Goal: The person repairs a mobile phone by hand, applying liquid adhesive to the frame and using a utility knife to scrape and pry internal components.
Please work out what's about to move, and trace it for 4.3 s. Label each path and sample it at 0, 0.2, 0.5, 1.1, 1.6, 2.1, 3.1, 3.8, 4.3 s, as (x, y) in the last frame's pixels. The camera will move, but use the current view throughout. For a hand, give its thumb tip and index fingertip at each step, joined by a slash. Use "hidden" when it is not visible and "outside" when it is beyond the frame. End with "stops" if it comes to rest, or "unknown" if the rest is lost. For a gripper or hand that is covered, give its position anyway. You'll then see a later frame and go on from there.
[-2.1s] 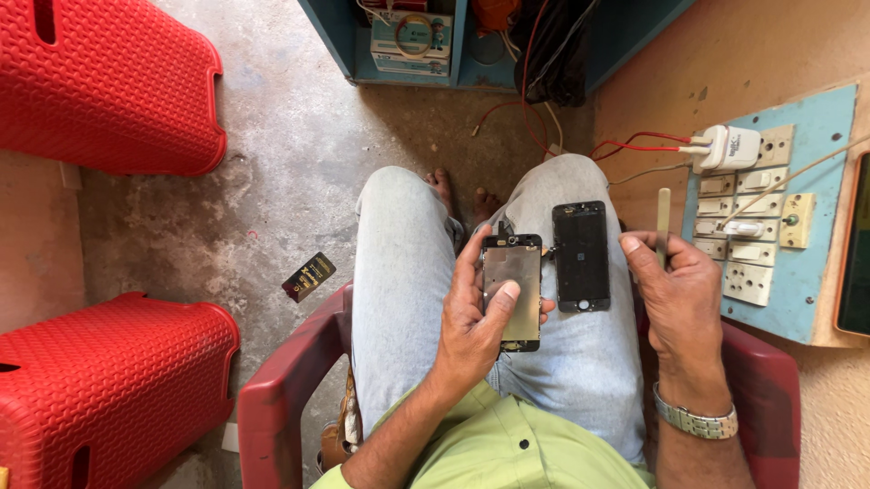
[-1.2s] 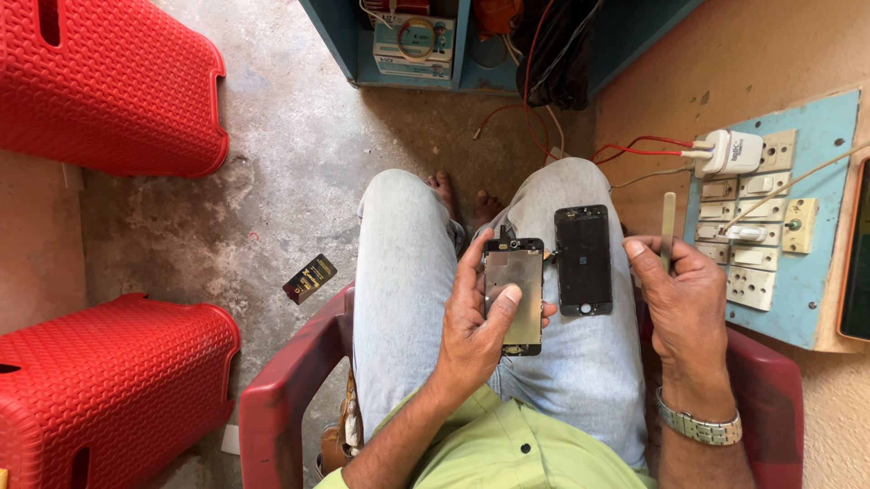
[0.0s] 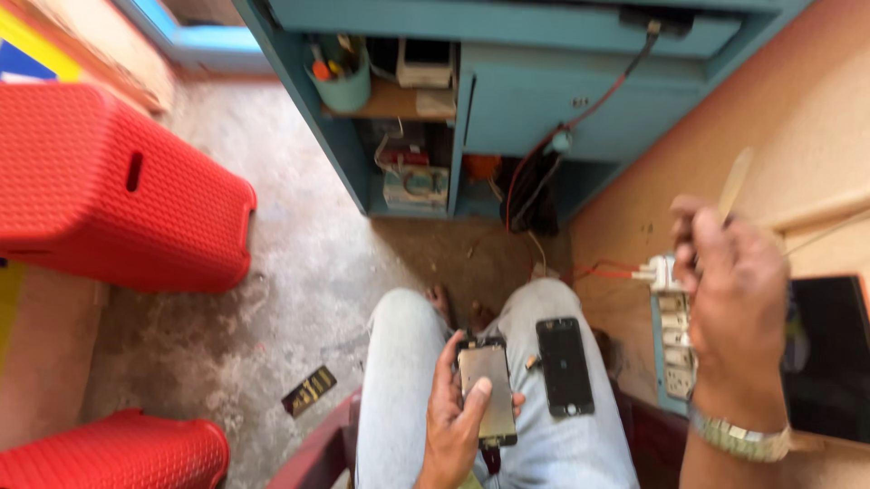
phone display assembly with silver backing: (487, 393) (476, 385) (470, 380) (460, 386) (491, 399) (508, 367) (506, 379) (512, 393) (511, 396)
metal tweezers: (730, 193) outside outside (609, 153) (597, 353) (571, 350) (621, 351) (639, 343) (634, 345)
small black flex cable component: (533, 363) (533, 363) (533, 363) (533, 363) (533, 363) (546, 365) (571, 359) (599, 361) (604, 365)
left hand: (484, 383)/(460, 336) (473, 373)/(449, 328) (465, 366)/(439, 320) (458, 381)/(431, 334) (490, 393)/(465, 340) (508, 363)/(489, 316) (503, 373)/(485, 325) (510, 387)/(487, 335) (510, 391)/(481, 338)
right hand: (701, 217)/(679, 216) (695, 21)/(674, 29) outside (578, 178)/(589, 190) (577, 366)/(580, 348) (551, 365)/(568, 344) (593, 369)/(591, 363) (635, 362)/(624, 367) (641, 362)/(629, 369)

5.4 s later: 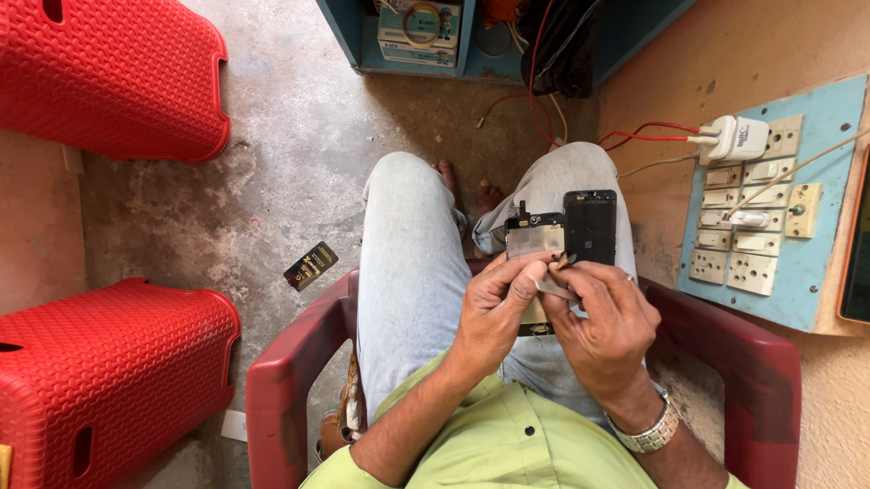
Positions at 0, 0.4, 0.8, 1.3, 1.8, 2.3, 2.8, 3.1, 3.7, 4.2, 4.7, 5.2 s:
phone display assembly with silver backing: (534, 270) (526, 273) (522, 273) (524, 272) (528, 273) (533, 275) (539, 282) (538, 284) (535, 282) (536, 285) stops
metal tweezers: (560, 289) (558, 284) (568, 286) (587, 266) (620, 235) (621, 233) (626, 245) (626, 243) (643, 254) (591, 252) (579, 267) (581, 258)
small black flex cable component: (561, 259) (550, 252) (543, 261) (547, 265) (584, 254) (585, 249) (616, 276) (627, 283) (656, 303) (536, 252) (531, 264) (537, 264)
left hand: (538, 271)/(553, 258) (530, 265)/(544, 258) (531, 266)/(535, 260) (533, 271)/(543, 256) (530, 276)/(545, 252) (535, 280)/(479, 214) (542, 289)/(529, 236) (541, 291)/(527, 236) (537, 290)/(530, 236) (537, 287)/(528, 238) (522, 275)/(524, 241) (528, 279)/(529, 240)
right hand: (545, 285)/(563, 267) (538, 279)/(551, 262) (542, 279)/(559, 265) (553, 276)/(556, 260) (595, 262)/(579, 260) (593, 258)/(580, 260) (616, 283)/(598, 274) (630, 292)/(611, 284) (648, 311)/(635, 303) (555, 268)/(551, 256) (543, 282)/(551, 245) (553, 276)/(548, 264)

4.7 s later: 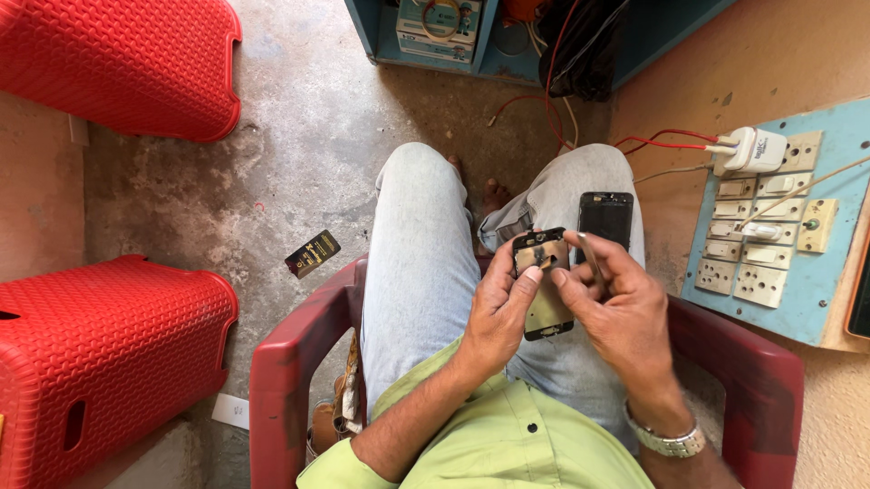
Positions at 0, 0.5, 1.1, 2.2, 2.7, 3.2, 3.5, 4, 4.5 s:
metal tweezers: (593, 265) (594, 257) (568, 256) (599, 313) (591, 346) (627, 238) (608, 222) (599, 209) (598, 207)
small black flex cable component: (544, 259) (549, 260) (535, 289) (549, 282) (552, 284) (568, 262) (551, 250) (538, 235) (534, 234)
left hand: (535, 270)/(538, 237) (541, 274)/(543, 236) (521, 261)/(542, 246) (511, 259)/(539, 235) (513, 264)/(543, 236) (524, 271)/(539, 235) (535, 276)/(540, 235) (538, 259)/(523, 209) (540, 255)/(536, 218)
right hand: (555, 278)/(565, 242) (564, 273)/(559, 261) (556, 280)/(555, 260) (567, 285)/(583, 275) (567, 296)/(584, 290) (587, 259)/(583, 255) (575, 246)/(573, 248) (564, 234)/(569, 241) (562, 228)/(565, 235)

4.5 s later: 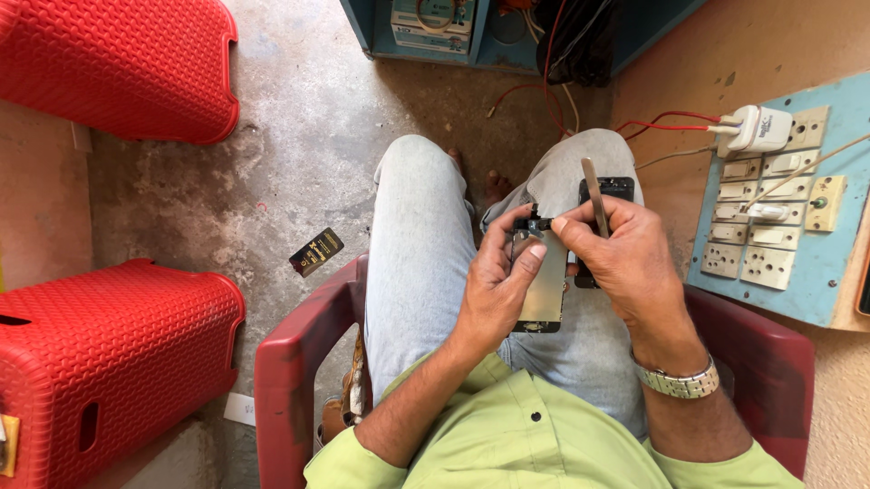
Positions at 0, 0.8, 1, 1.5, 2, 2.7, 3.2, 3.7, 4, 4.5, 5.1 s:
phone display assembly with silver backing: (540, 276) (535, 274) (533, 275) (529, 278) (530, 277) (535, 283) (535, 291) (537, 300) (539, 302) (536, 298) (534, 287)
metal tweezers: (595, 198) (588, 210) (581, 216) (567, 229) (564, 226) (574, 226) (590, 208) (589, 208) (590, 209) (605, 218) (607, 229)
small black flex cable component: (531, 228) (522, 232) (519, 233) (519, 235) (524, 239) (532, 242) (543, 240) (543, 242) (544, 242) (546, 247) (549, 258)
left hand: (538, 249)/(532, 212) (529, 240)/(533, 232) (527, 239)/(531, 234) (523, 243)/(526, 238) (528, 246)/(524, 236) (536, 256)/(528, 236) (540, 257)/(532, 243) (544, 260)/(537, 248) (546, 260)/(537, 249) (544, 263)/(542, 245) (544, 269)/(543, 242)
right hand: (559, 222)/(562, 228) (550, 231)/(552, 230) (549, 237)/(556, 229) (546, 240)/(546, 221) (546, 241)/(547, 223) (550, 241)/(551, 228) (574, 235)/(566, 231) (566, 240)/(563, 235) (565, 241)/(562, 236) (565, 249)/(564, 240) (566, 259)/(567, 252)

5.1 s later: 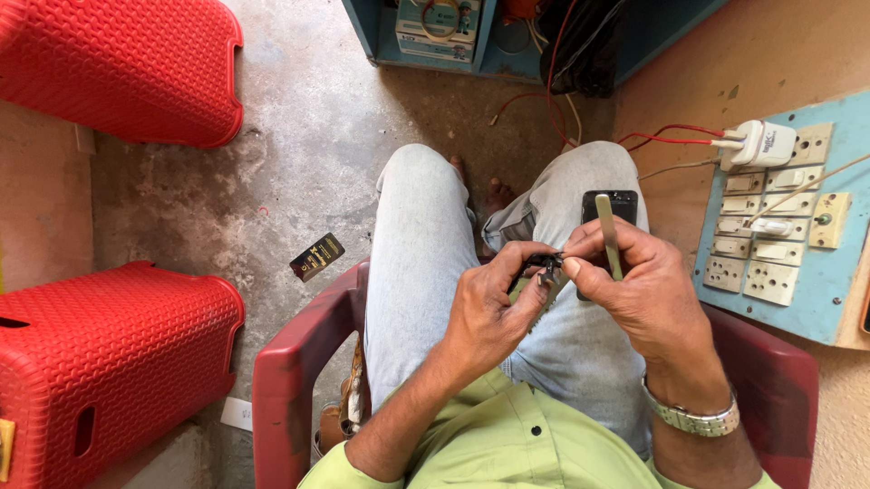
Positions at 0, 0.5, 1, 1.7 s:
metal tweezers: (610, 238) (603, 244) (596, 243) (592, 242)
small black flex cable component: (552, 266) (549, 262) (547, 261) (531, 260)

